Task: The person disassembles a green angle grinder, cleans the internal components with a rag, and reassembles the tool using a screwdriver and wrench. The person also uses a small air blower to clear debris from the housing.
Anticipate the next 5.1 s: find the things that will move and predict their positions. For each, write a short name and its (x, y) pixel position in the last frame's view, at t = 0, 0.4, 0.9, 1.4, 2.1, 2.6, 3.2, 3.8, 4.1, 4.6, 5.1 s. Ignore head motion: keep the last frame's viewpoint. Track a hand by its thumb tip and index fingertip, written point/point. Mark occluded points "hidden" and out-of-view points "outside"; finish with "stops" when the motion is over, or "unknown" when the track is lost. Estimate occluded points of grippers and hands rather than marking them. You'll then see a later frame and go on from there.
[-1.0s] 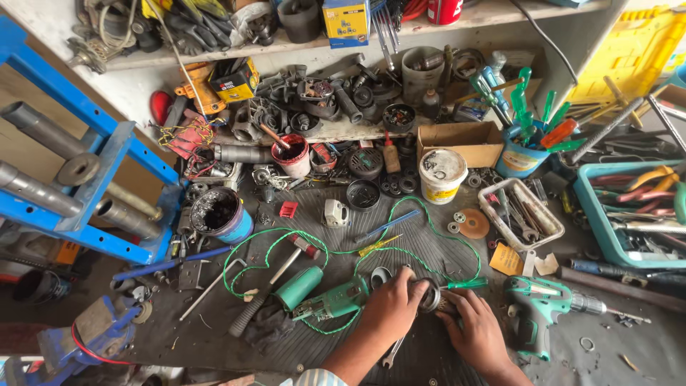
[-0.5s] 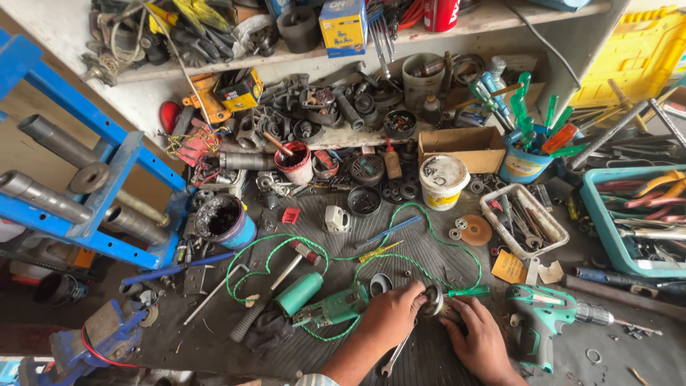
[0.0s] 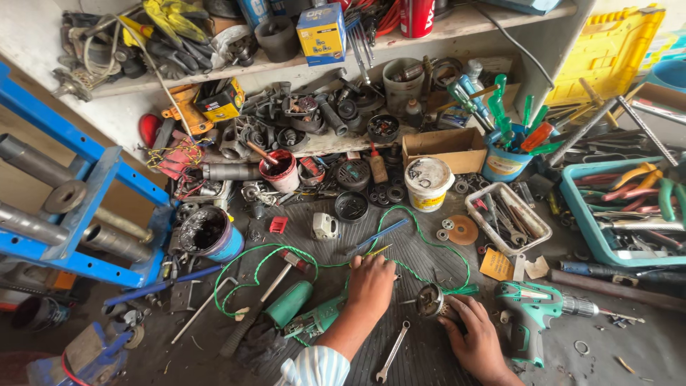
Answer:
grinder motor armature with round bearing plate: (445, 310) (443, 310) (441, 313) (439, 309) (432, 317) (423, 318) stops
small metal pinion gear: hidden (422, 297) (416, 303) (394, 296) (389, 309) (418, 344) (424, 352) (425, 353) (425, 354) (428, 340) (421, 342)
dark grey rag: (260, 345) (260, 345) (260, 345) (260, 345) (260, 345) (260, 345) (260, 345) (260, 345) (260, 345) (260, 345) (254, 333)
left hand: (396, 271)/(392, 270) (422, 308)/(418, 286) (422, 314)/(413, 280) (395, 303)/(386, 286) (394, 313)/(374, 302) (417, 355)/(407, 326) (421, 364)/(411, 331) (420, 366)/(412, 331) (420, 365)/(412, 331) (390, 359)/(388, 330) (266, 342)/(260, 333)
right hand: (436, 314)/(443, 289) (437, 316)/(443, 291) (436, 320)/(441, 294) (431, 319)/(439, 296) (430, 326)/(438, 303) (423, 348)/(412, 336) (428, 353)/(406, 338) (427, 353)/(409, 338) (428, 353)/(409, 343) (427, 341)/(418, 331) (417, 341)/(407, 332)

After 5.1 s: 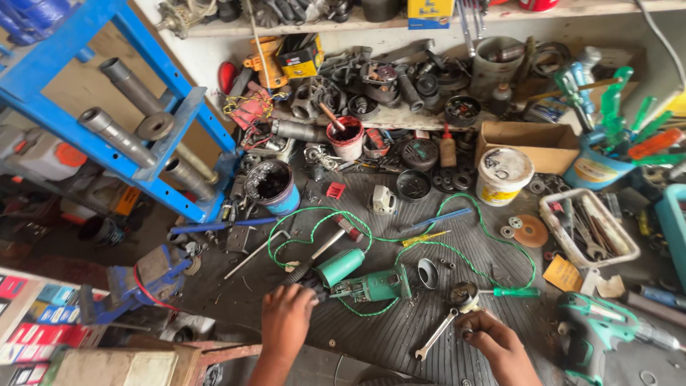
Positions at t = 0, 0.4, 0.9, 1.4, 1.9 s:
small metal pinion gear: (467, 333) (448, 335) (410, 366) outside outside
dark grey rag: (307, 285) (286, 264) (273, 343) (258, 379) hidden
left hand: (312, 297)/(308, 288) (231, 256)/(234, 256) (262, 321)/(260, 310) (276, 349)/(279, 354) unknown
right hand: (463, 331)/(454, 320) (447, 333)/(438, 323) (410, 364)/(401, 352) outside/(392, 374) outside

